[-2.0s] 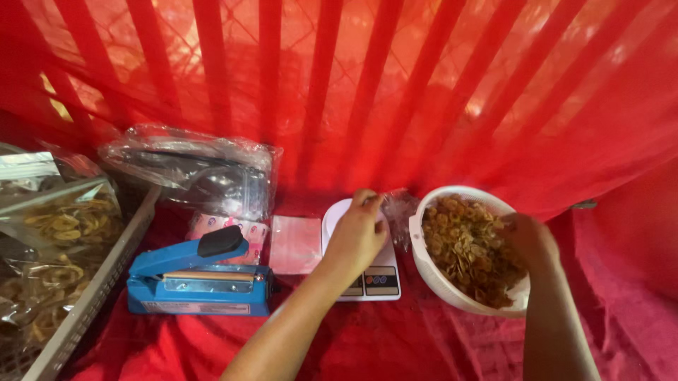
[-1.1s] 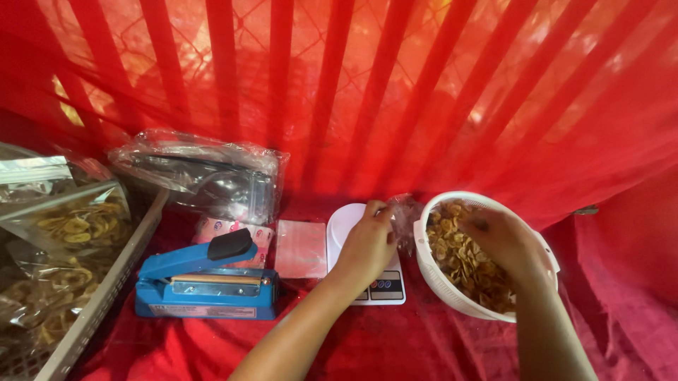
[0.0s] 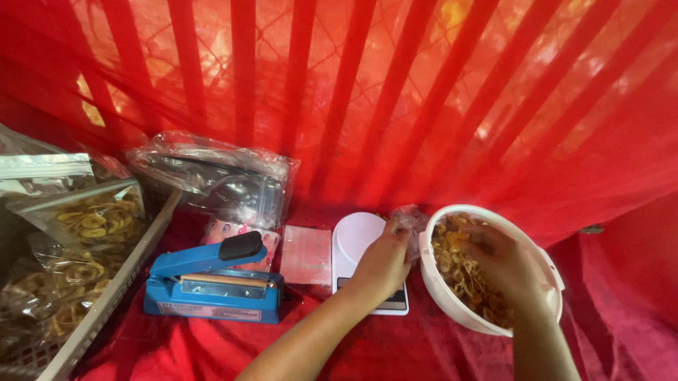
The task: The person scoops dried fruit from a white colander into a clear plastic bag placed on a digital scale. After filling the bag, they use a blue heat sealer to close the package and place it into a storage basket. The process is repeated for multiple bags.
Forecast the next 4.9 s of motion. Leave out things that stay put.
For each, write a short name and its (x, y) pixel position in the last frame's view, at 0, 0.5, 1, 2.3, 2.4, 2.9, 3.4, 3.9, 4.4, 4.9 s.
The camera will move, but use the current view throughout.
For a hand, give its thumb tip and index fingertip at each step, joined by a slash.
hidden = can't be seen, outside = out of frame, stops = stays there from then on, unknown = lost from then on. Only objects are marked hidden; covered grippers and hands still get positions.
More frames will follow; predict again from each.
right hand: (463, 249)/(466, 241) (450, 246)/(449, 241) (463, 260)/(462, 260) (435, 236)/(437, 231) (425, 241)/(424, 236) (456, 261)/(457, 258) (431, 238)/(427, 231) (447, 249)/(451, 248) (447, 236)/(446, 230) (443, 229)/(440, 225)

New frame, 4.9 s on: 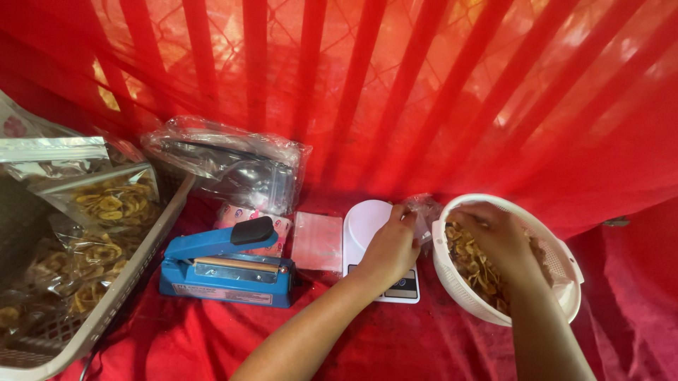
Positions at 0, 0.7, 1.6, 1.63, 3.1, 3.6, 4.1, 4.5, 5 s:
left hand: (415, 242)/(415, 216) (407, 230)/(405, 209) (411, 233)/(410, 210) (411, 233)/(410, 210) (412, 235)/(410, 210) (410, 234)/(409, 209) (410, 234)/(408, 208) (412, 238)/(411, 214) (410, 232)/(407, 208)
right hand: (456, 215)/(453, 211) (468, 250)/(470, 246) (478, 227)/(479, 231) (476, 235)/(479, 234) (488, 242)/(483, 245) (487, 256)/(491, 246) (494, 242)/(494, 243) (446, 211)/(459, 214) (491, 221)/(495, 204)

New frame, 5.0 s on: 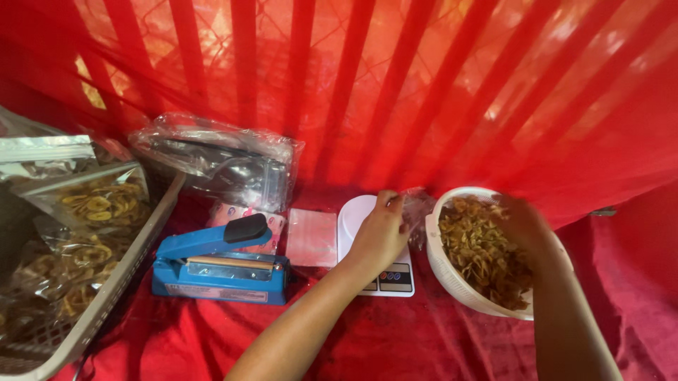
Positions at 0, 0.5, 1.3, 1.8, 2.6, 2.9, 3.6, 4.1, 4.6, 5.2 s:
right hand: (484, 213)/(488, 197) (506, 220)/(503, 208) (479, 277)/(499, 246) (488, 231)/(499, 211) (493, 234)/(493, 228) (472, 218)/(472, 214) (451, 255)/(448, 242) (464, 241)/(456, 230) (432, 213)/(433, 205) (474, 246)/(477, 246)

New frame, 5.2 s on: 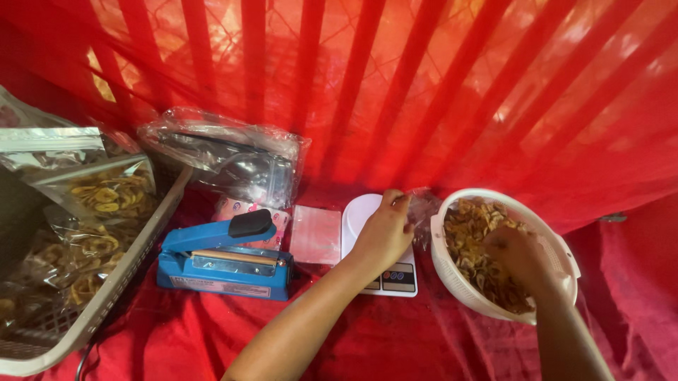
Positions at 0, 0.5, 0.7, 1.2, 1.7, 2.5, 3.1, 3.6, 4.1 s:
left hand: (410, 226)/(410, 198) (419, 230)/(416, 203) (413, 228)/(410, 203) (414, 227)/(414, 200) (413, 225)/(413, 199) (415, 232)/(413, 204) (416, 231)/(415, 203) (417, 236)/(419, 209) (415, 227)/(413, 204)
right hand: (480, 247)/(483, 248) (426, 208)/(435, 211) (480, 217)/(487, 213) (460, 256)/(492, 222) (517, 217)/(515, 207) (497, 229)/(499, 220) (490, 241)/(490, 234) (473, 218)/(476, 213) (493, 237)/(493, 232)

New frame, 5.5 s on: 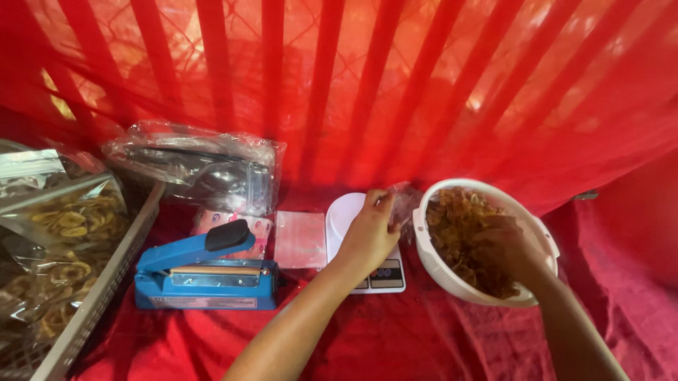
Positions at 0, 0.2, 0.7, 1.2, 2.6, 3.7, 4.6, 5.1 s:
right hand: (485, 247)/(476, 239) (503, 223)/(504, 212) (486, 242)/(482, 242) (469, 254)/(474, 253) (467, 270)/(456, 256) (476, 210)/(480, 201) (479, 247)/(477, 237) (463, 245)/(477, 213)

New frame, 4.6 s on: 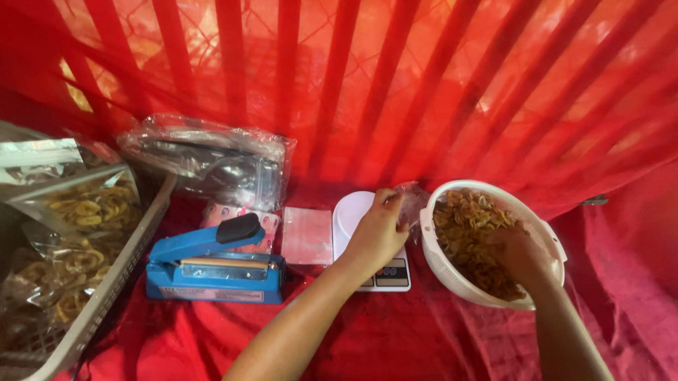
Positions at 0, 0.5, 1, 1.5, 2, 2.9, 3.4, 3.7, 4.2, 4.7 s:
left hand: (405, 225)/(404, 200) (406, 227)/(405, 201) (405, 227)/(403, 199) (403, 227)/(403, 200) (404, 224)/(402, 199) (411, 231)/(411, 202) (409, 229)/(408, 202) (412, 232)/(413, 201) (426, 238)/(426, 210) (421, 242)/(422, 209)
right hand: (484, 247)/(483, 237) (469, 245)/(484, 213) (481, 255)/(499, 223) (501, 231)/(501, 211) (488, 259)/(492, 251) (431, 215)/(434, 209) (486, 240)/(486, 234) (498, 224)/(499, 219) (475, 205)/(475, 203) (480, 214)/(479, 211)

